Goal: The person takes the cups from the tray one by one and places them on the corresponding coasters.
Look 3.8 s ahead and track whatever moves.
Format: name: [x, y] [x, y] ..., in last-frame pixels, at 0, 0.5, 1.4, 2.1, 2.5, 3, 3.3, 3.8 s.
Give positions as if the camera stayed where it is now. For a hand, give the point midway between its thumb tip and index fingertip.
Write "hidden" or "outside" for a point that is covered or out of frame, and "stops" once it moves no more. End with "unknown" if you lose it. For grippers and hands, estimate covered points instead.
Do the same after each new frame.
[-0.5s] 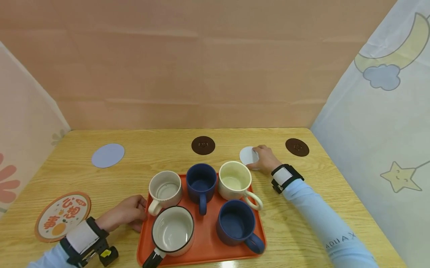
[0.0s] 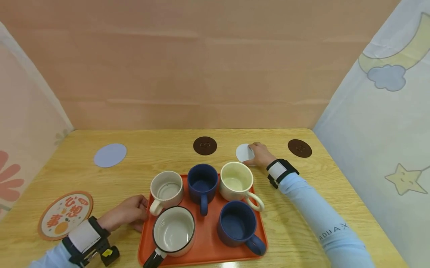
white round coaster: [247, 154] [244, 151] [240, 146] stops
right hand: [250, 155] [246, 152] [243, 148] [245, 142] [252, 141] [261, 140] [267, 139] [276, 137]

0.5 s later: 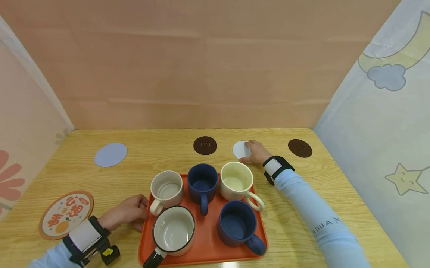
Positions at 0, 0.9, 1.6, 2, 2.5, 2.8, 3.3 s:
right hand: [246, 152] [243, 147] [245, 142] [252, 141] [262, 140] [267, 138] [276, 137]

